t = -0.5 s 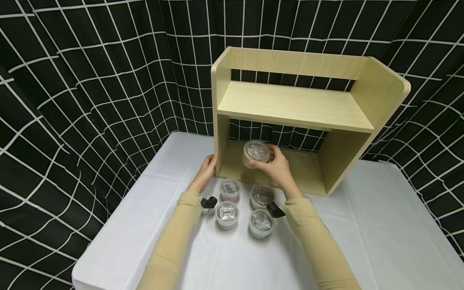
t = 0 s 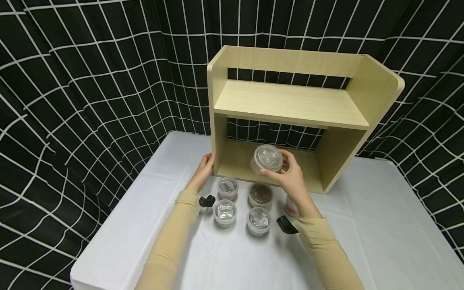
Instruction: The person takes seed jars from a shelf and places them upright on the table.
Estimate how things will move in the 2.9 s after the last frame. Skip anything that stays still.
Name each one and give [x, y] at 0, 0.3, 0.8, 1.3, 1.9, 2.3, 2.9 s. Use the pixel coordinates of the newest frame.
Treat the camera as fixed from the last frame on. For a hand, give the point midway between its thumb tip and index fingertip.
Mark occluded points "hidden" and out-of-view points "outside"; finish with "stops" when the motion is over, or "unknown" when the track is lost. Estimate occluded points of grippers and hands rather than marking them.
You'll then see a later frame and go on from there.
clear lidded jar of pale seeds: [267, 160] [276, 170] [289, 191] [292, 207] [298, 224] [299, 228] [299, 228]
right hand: [274, 160] [283, 171] [296, 191] [300, 208] [306, 223] [306, 228] [306, 227]

